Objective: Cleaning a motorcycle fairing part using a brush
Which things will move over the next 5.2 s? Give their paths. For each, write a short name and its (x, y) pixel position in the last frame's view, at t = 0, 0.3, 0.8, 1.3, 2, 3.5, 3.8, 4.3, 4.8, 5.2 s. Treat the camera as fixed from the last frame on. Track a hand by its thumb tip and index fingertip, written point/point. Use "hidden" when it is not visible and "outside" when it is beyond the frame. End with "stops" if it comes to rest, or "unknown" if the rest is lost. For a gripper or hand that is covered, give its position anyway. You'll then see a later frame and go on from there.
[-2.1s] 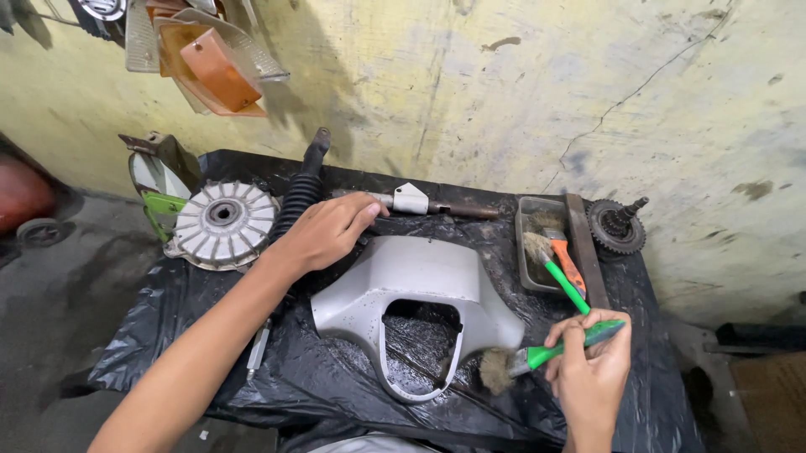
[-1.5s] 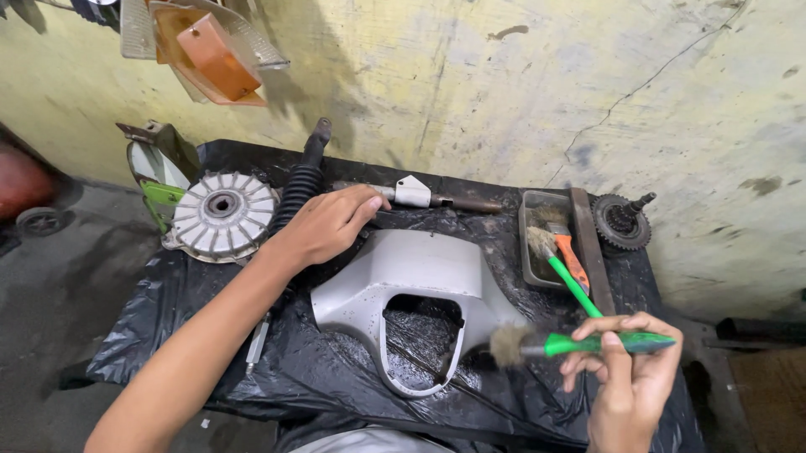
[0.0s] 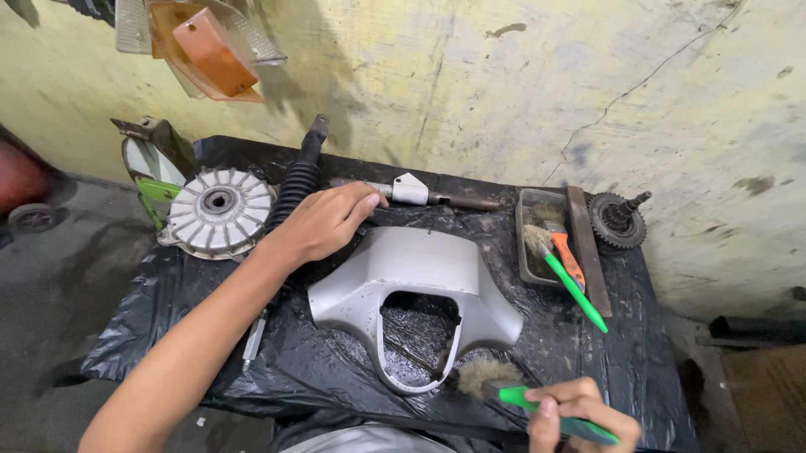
wide green-handled paintbrush: (531, 399) (554, 321) (443, 239) (511, 250) (508, 254) (442, 230) (501, 230) (483, 206) (508, 218) (517, 223)
left hand: (375, 198)/(383, 208) (375, 198)/(383, 209) (374, 192)/(382, 206) (375, 191)/(380, 209) (376, 194)/(382, 209) (379, 201)/(389, 165) stops
right hand: (542, 392)/(548, 428) (591, 322)/(620, 316) (441, 221)/(454, 216) (532, 225)/(545, 223) (520, 232)/(534, 232) (461, 207)/(468, 197) (515, 204)/(526, 197) (507, 173)/(520, 159) (519, 182)/(535, 171) (529, 183)/(541, 176)

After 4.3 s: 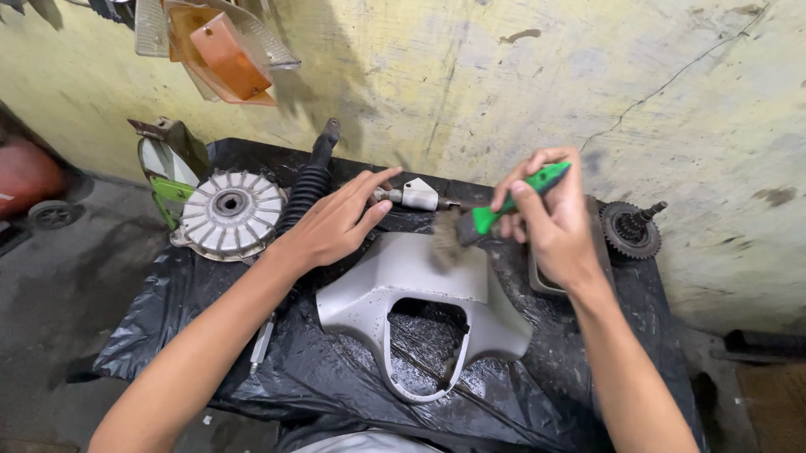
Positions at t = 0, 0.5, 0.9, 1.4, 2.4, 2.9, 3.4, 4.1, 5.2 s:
wide green-handled paintbrush: (494, 214) (518, 227) (528, 231) (526, 231) (537, 219) (466, 251) (518, 225) (484, 213) (522, 267)
right hand: (519, 182)/(533, 167) (530, 189)/(547, 179) (541, 191)/(553, 184) (540, 195)/(548, 188) (528, 220)/(530, 209) (457, 257)/(455, 245) (500, 228)/(508, 223) (465, 215)/(474, 214) (533, 243)/(537, 241)

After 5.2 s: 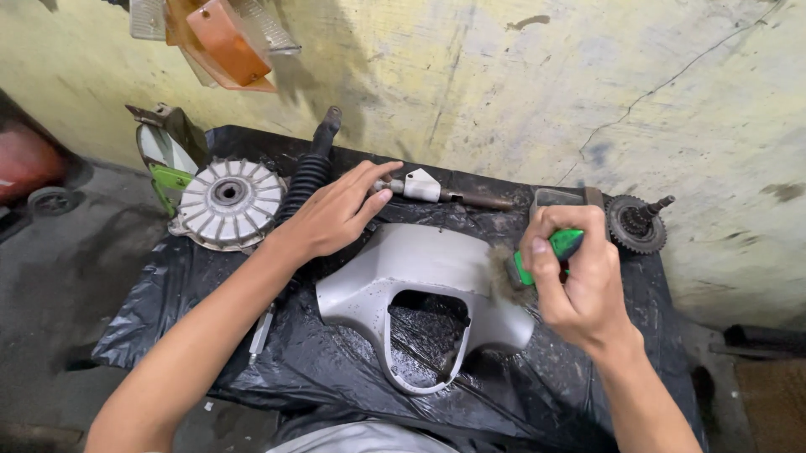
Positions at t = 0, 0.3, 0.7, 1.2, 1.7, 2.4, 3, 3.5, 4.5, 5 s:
wide green-handled paintbrush: (528, 262) (456, 258) (505, 241) (538, 224) (532, 228) (532, 225) (497, 240) (544, 218) (515, 206) (492, 223)
right hand: (539, 236)/(543, 235) (468, 220)/(460, 212) (528, 190)/(523, 194) (563, 186)/(565, 173) (547, 188)/(557, 183) (550, 186)/(561, 185) (508, 195)/(519, 192) (574, 178)/(584, 179) (536, 162)/(548, 155) (491, 173)/(492, 164)

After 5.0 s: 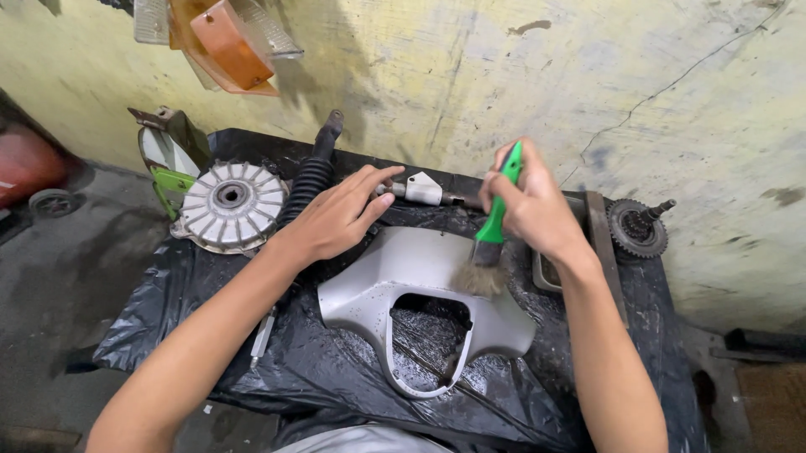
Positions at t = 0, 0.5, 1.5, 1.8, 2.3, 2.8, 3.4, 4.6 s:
wide green-handled paintbrush: (494, 226) (484, 214) (507, 188) (482, 212) (503, 182) (493, 186) (494, 186) (451, 197)
right hand: (493, 177)/(494, 167) (490, 157)/(497, 149) (521, 143)/(532, 137) (486, 161)/(496, 152) (526, 145)/(538, 140) (514, 149)/(526, 142) (516, 148)/(527, 144) (476, 157)/(487, 155)

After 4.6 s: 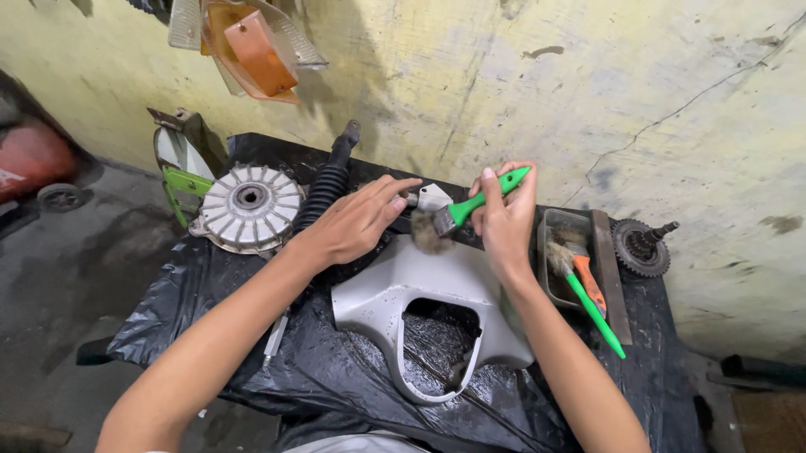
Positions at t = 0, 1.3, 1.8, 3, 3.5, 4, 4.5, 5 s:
wide green-handled paintbrush: (465, 209) (489, 234) (398, 292) (390, 324) (394, 343) (429, 325) (425, 323) (434, 307)
right hand: (491, 171)/(501, 170) (516, 187)/(527, 179) (411, 272)/(419, 264) (390, 306)/(394, 299) (400, 321)/(407, 312) (443, 291)/(437, 281) (435, 289)/(428, 283) (458, 273)/(453, 268)

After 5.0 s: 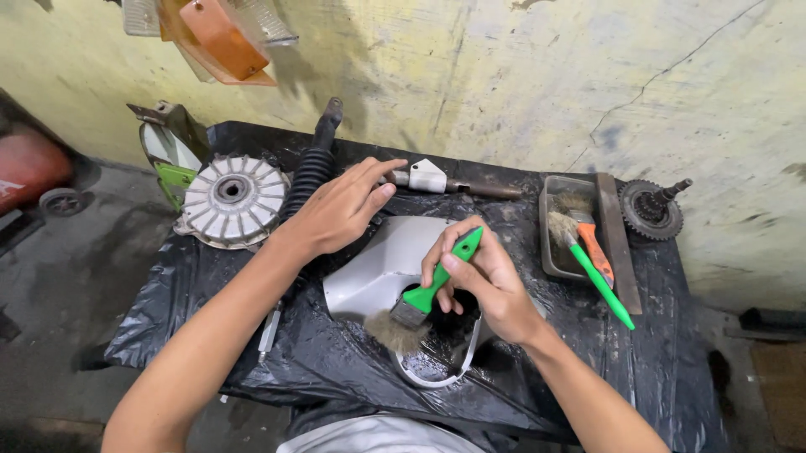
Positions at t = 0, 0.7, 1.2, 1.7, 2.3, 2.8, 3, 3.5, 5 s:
wide green-handled paintbrush: (424, 294) (452, 359) (494, 338) (535, 319) (532, 352) (527, 323) (515, 347) (579, 335) (599, 363)
right hand: (447, 256)/(442, 251) (444, 329)/(455, 321) (479, 316)/(494, 311) (542, 289)/(546, 298) (582, 355)/(604, 348) (566, 324)/(588, 322) (551, 330)/(569, 329) (625, 322)/(657, 328) (626, 330)/(649, 333)

